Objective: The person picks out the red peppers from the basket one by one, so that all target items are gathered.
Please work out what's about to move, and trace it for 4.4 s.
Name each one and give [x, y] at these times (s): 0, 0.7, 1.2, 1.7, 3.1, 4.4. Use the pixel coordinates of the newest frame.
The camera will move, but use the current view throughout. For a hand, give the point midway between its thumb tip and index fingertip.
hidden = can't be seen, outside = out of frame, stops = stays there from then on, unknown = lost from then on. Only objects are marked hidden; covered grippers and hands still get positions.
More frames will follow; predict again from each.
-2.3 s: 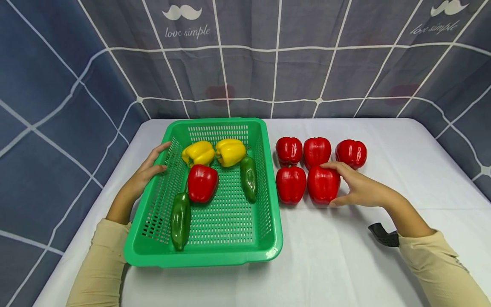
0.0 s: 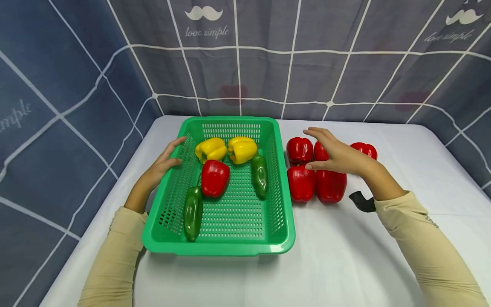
red bell pepper: [215, 179] [215, 179] [215, 179] [215, 179] [217, 185] [248, 163]
right hand: [306, 149] [260, 139] [225, 164] [215, 180] [214, 186] [246, 164]

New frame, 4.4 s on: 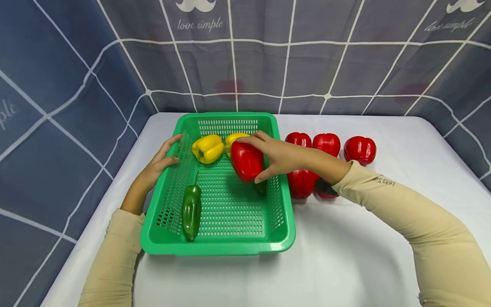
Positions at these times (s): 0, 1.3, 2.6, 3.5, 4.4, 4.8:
red bell pepper: [246, 160] [252, 214] [241, 206] [256, 178] [279, 165] [297, 161]
right hand: [245, 162] [251, 175] [239, 207] [256, 179] [280, 168] [298, 164]

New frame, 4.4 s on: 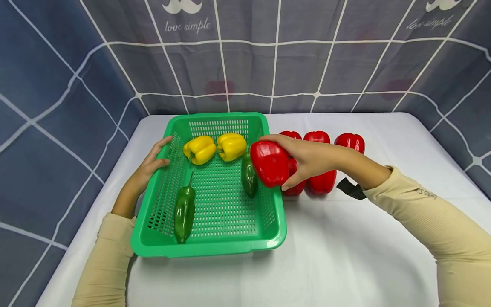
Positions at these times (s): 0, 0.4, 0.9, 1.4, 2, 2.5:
red bell pepper: [269, 163] [287, 159] [317, 159] [349, 160] [357, 168] [355, 176]
right hand: [270, 166] [288, 162] [318, 163] [351, 164] [359, 171] [357, 178]

